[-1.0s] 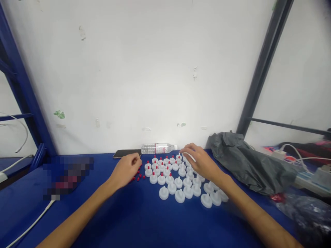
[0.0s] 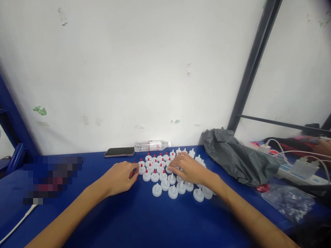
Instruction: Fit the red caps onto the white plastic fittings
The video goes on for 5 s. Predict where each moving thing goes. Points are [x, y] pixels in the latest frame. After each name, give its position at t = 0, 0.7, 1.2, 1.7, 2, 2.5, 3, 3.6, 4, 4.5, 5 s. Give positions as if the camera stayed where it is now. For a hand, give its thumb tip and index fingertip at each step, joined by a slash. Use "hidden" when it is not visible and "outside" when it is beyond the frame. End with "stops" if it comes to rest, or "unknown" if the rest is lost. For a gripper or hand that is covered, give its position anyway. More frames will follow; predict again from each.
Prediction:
white plastic fitting: [163, 176] [162, 171] [159, 176] [161, 168] [175, 156] hidden hidden hidden hidden hidden hidden
left hand: [137, 174]/[135, 178] [140, 166]/[139, 171] [155, 180]/[154, 177] [147, 162]/[140, 175] [134, 156]/[130, 163] [139, 173]/[137, 174] [134, 173]/[133, 175] [136, 175]/[133, 177] [135, 170]/[134, 174] [147, 173]/[149, 172] [145, 169]/[144, 172]
right hand: [169, 169]/[170, 173] [164, 176]/[162, 174] [159, 185]/[152, 171] [164, 171]/[158, 163] [174, 157]/[170, 155] [164, 175]/[161, 177] [164, 177]/[160, 178] [163, 176]/[159, 176] [163, 179]/[162, 181] [163, 179]/[161, 179] [163, 177]/[165, 181]

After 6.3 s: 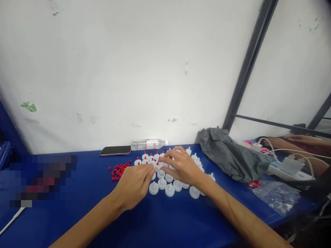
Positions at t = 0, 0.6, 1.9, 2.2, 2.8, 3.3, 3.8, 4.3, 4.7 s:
white plastic fitting: [157, 167] [175, 154] hidden hidden hidden hidden hidden hidden hidden
white plastic fitting: [151, 176] [151, 176] hidden [149, 176] [160, 175] [159, 170] [161, 168] [176, 154] hidden
left hand: [151, 169]/[147, 180] [135, 176]/[135, 178] unknown
right hand: [164, 166]/[162, 159] [173, 158]/[171, 155] [172, 168]/[171, 169] [173, 168]/[173, 171] [156, 184]/[153, 173] [157, 176]/[154, 167] [161, 176]/[159, 159] [172, 157]/[172, 154] [171, 159]/[171, 159]

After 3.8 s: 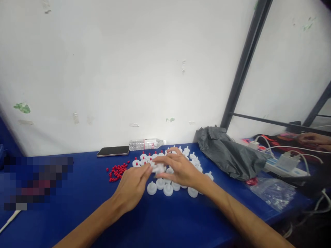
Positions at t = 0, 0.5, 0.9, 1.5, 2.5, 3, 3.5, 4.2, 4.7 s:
white plastic fitting: [158, 168] [174, 153] hidden hidden hidden hidden hidden hidden hidden
white plastic fitting: [138, 169] [138, 169] [138, 169] [138, 168] [158, 172] [184, 142] hidden hidden hidden
left hand: [150, 167]/[145, 179] [140, 168]/[138, 173] [135, 176]/[136, 177] [136, 166]/[140, 163] [152, 172]/[152, 177] [138, 161]/[137, 169] [139, 172]/[141, 176] [139, 171]/[138, 176] [143, 171]/[145, 166]
right hand: [159, 175]/[157, 159] [170, 157]/[170, 154] [169, 159]/[169, 158] [169, 160]/[167, 160] [156, 181]/[152, 168] [182, 144]/[180, 141] [174, 159]/[175, 160] [173, 167]/[176, 166] [172, 158]/[174, 163]

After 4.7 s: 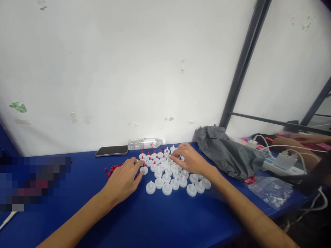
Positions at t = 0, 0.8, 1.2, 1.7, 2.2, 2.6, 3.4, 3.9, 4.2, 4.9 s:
white plastic fitting: [144, 169] [158, 174] [184, 141] hidden hidden hidden hidden hidden hidden hidden
left hand: [142, 170]/[144, 165] [145, 179]/[150, 180] [141, 167]/[137, 175] [140, 174]/[140, 176] [140, 174]/[141, 176] [140, 174]/[140, 176] [141, 174]/[140, 178] [140, 174]/[140, 178] [138, 175]/[139, 176] [136, 164]/[137, 154]
right hand: [171, 157]/[173, 162] [154, 185]/[152, 170] [182, 142]/[183, 140] [171, 158]/[172, 158] [170, 158]/[170, 159] [169, 158]/[170, 158] [171, 158]/[171, 159] [170, 160]/[172, 161] [172, 157]/[172, 159] [171, 156]/[170, 159]

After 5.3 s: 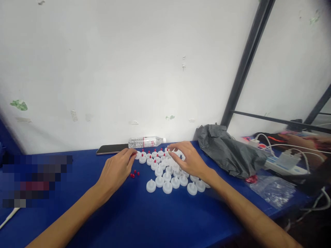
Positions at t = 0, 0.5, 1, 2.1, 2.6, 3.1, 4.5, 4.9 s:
white plastic fitting: [137, 155] [160, 165] [159, 167] hidden hidden hidden hidden hidden
white plastic fitting: [143, 160] [143, 160] [143, 160] [143, 160] [143, 160] [140, 166] [184, 138] hidden
left hand: [134, 155]/[136, 155] [151, 169]/[155, 165] [154, 169]/[152, 178] [140, 172]/[140, 174] [141, 167]/[143, 161] [139, 162]/[141, 161] [139, 158]/[136, 168] [144, 171]/[146, 172]
right hand: [170, 154]/[167, 150] [160, 173]/[155, 159] [158, 175]/[153, 164] [172, 157]/[176, 156] [175, 151]/[177, 155] [174, 151]/[176, 157] [183, 141]/[182, 136] [166, 153]/[165, 152]

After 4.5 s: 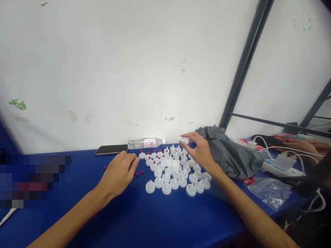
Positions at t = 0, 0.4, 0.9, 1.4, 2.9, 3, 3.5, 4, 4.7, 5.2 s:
white plastic fitting: [154, 167] [154, 167] [154, 167] [147, 169] [178, 150] hidden hidden hidden hidden hidden
white plastic fitting: [149, 163] [149, 163] [149, 163] [149, 163] [149, 163] [149, 163] [149, 163] [148, 170] [152, 161] [179, 138]
left hand: [139, 159]/[136, 169] [144, 172]/[145, 173] [146, 169]/[151, 162] [146, 167]/[148, 169] [144, 168]/[144, 172] [143, 170]/[144, 174] [141, 170]/[145, 170] [147, 167]/[150, 166] [145, 161]/[147, 163] [134, 156]/[131, 164]
right hand: [182, 142]/[181, 137] [166, 155]/[165, 154] [170, 150]/[167, 151] [168, 155]/[166, 155] [173, 150]/[174, 150] [172, 153]/[173, 152] [174, 148]/[174, 150] [174, 149]/[173, 152] [147, 167]/[146, 158] [176, 140]/[176, 136]

